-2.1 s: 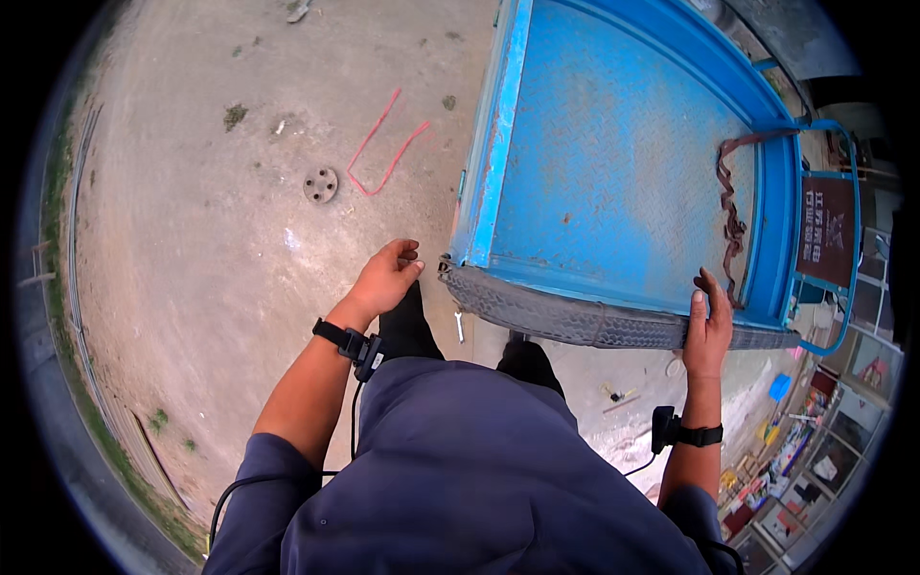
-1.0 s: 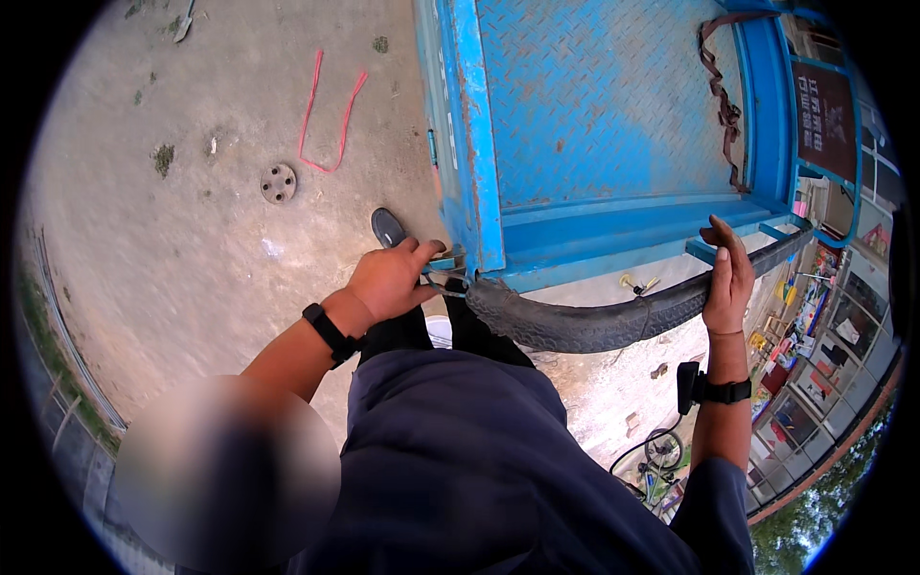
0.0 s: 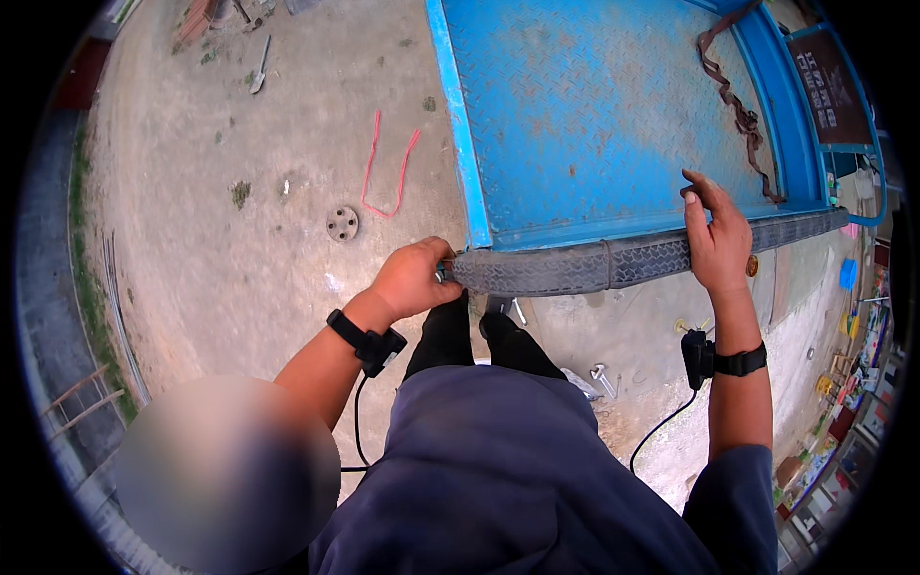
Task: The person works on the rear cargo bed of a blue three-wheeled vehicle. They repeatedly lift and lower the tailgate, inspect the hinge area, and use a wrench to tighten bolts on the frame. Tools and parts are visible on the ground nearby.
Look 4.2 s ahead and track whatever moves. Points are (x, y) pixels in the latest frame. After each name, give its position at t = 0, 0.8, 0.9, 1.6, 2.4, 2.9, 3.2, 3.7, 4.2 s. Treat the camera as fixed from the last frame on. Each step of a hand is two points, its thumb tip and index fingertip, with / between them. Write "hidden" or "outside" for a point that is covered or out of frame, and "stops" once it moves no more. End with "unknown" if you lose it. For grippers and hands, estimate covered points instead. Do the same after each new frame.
blue tailgate: (459, 122) (459, 122) (459, 122) (459, 122) (430, 28) outside outside outside outside
left hand: (453, 286)/(448, 262) (415, 288)/(410, 278) (413, 289)/(408, 279) (271, 260)/(274, 254) (318, 66)/(321, 66) outside outside outside outside
right hand: (692, 198)/(691, 177) (694, 194)/(690, 174) (694, 194)/(691, 174) (477, 274)/(522, 264) (469, 184)/(512, 180) outside outside outside outside

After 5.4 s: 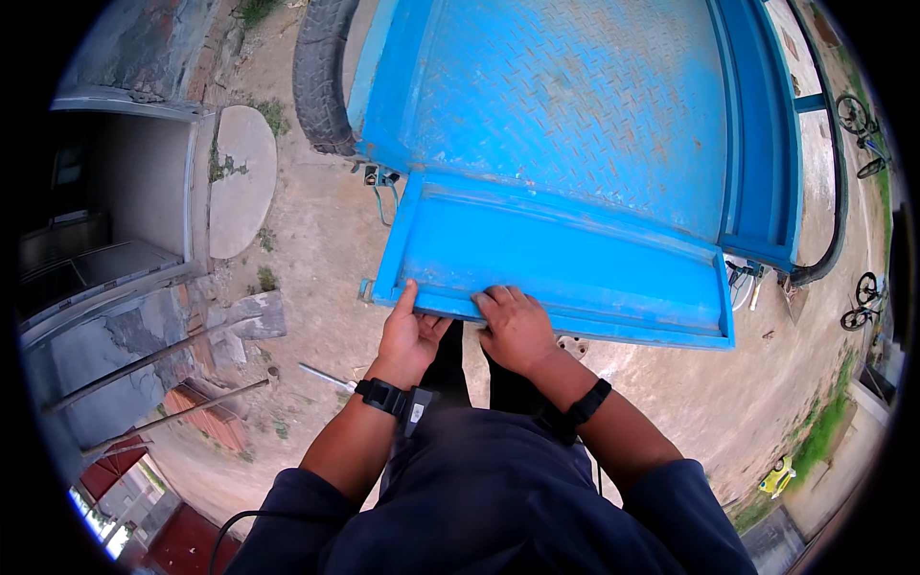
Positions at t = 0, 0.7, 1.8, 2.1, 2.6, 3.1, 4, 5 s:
blue tailgate: (553, 263) (537, 245) (540, 228) (535, 225) (532, 255) (535, 225) stops
left hand: (408, 280)/(430, 276) (442, 249)/(445, 249) (450, 216)/(450, 221) (444, 221)/(444, 225) (434, 295)/(434, 292) (455, 208)/(461, 205) stops
right hand: (485, 330)/(483, 298) (545, 378)/(554, 363) (546, 361)/(554, 339) (540, 356)/(546, 332) (525, 350)/(528, 326) (524, 347)/(527, 324) (515, 352)/(517, 326) (508, 343)/(511, 319)

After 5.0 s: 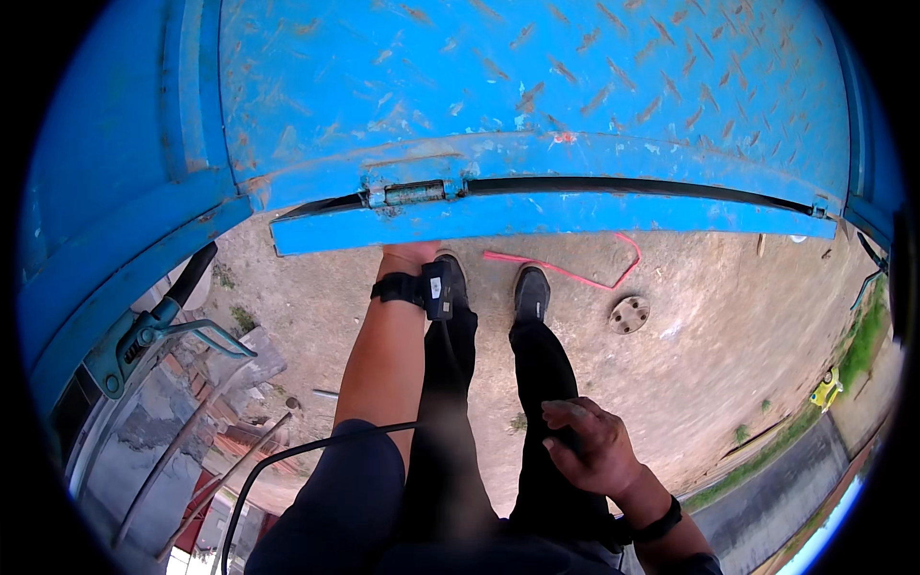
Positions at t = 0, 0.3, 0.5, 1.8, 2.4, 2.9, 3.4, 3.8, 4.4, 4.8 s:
blue tailgate: (563, 213) (602, 209) (602, 209) (602, 209) (602, 209) hidden hidden hidden hidden hidden
left hand: (417, 187)/(423, 178) (430, 239)/(428, 226) (406, 317)/(396, 297) (156, 414)/(156, 394) (60, 202)/(73, 185) unknown
right hand: (550, 441)/(550, 405) (550, 460)/(551, 427) (553, 495)/(556, 466) unknown

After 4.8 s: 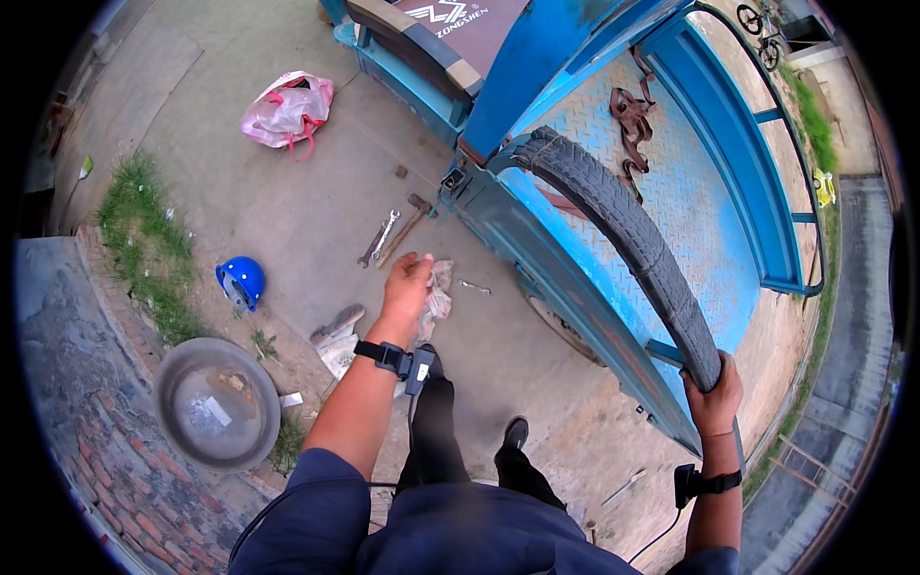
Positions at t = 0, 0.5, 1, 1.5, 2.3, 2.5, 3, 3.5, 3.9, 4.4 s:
blue side panel with padded rail: (575, 280) (550, 325) (516, 351) (491, 330) (537, 329) stops
left hand: (429, 256)/(422, 255) (511, 406)/(532, 367) (410, 406)/(416, 407) (418, 343)/(421, 344) (454, 323)/(456, 323) (451, 349)/(453, 349) (430, 384)/(429, 385) (414, 387)/(413, 388) (423, 376)/(421, 378) (446, 372)/(442, 372)
right hand: (687, 375)/(714, 353) (611, 444)/(634, 429) (523, 492)/(540, 463) (528, 489)/(538, 473) (536, 472)/(545, 459) (542, 476)/(550, 463) (543, 483)/(551, 469) (534, 478)/(542, 462) (539, 475)/(549, 458) (547, 481)/(557, 467)

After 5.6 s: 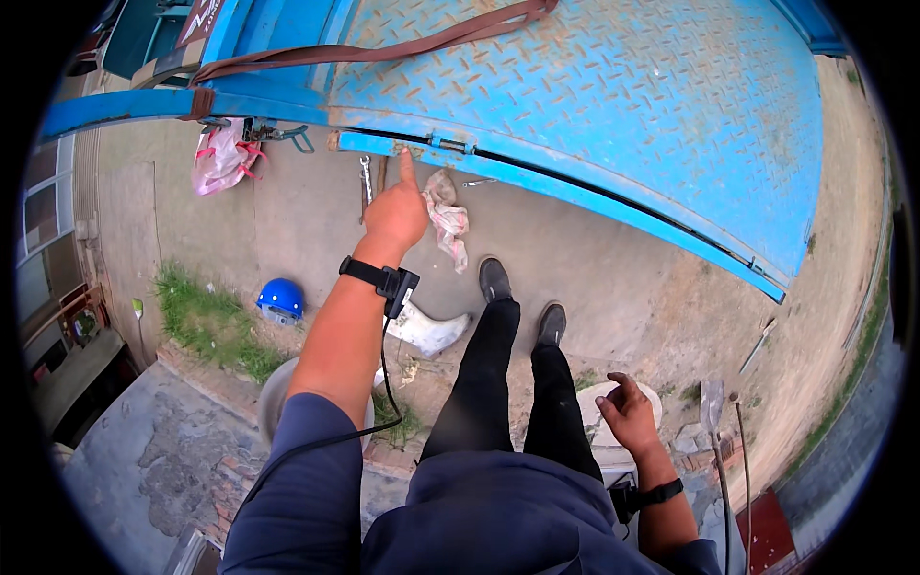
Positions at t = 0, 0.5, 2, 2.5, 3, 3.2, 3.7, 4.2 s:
blue side panel with padded rail: (575, 194) (575, 194) (575, 194) (575, 194) (575, 194) (575, 194) (557, 305) (541, 261)
left hand: (418, 197)/(397, 149) (418, 198)/(400, 153) (416, 219)/(408, 195) (484, 308)/(480, 293) (548, 323)/(543, 315) (544, 311)/(541, 306) (539, 296)/(538, 299) (498, 314)/(493, 316)
right hand: (600, 403)/(611, 380) (597, 397)/(607, 373) (587, 383)/(599, 360) (625, 353)/(634, 338) (647, 254)/(633, 254) (624, 247)/(622, 243) (634, 257)/(622, 252) (632, 312)/(608, 301)

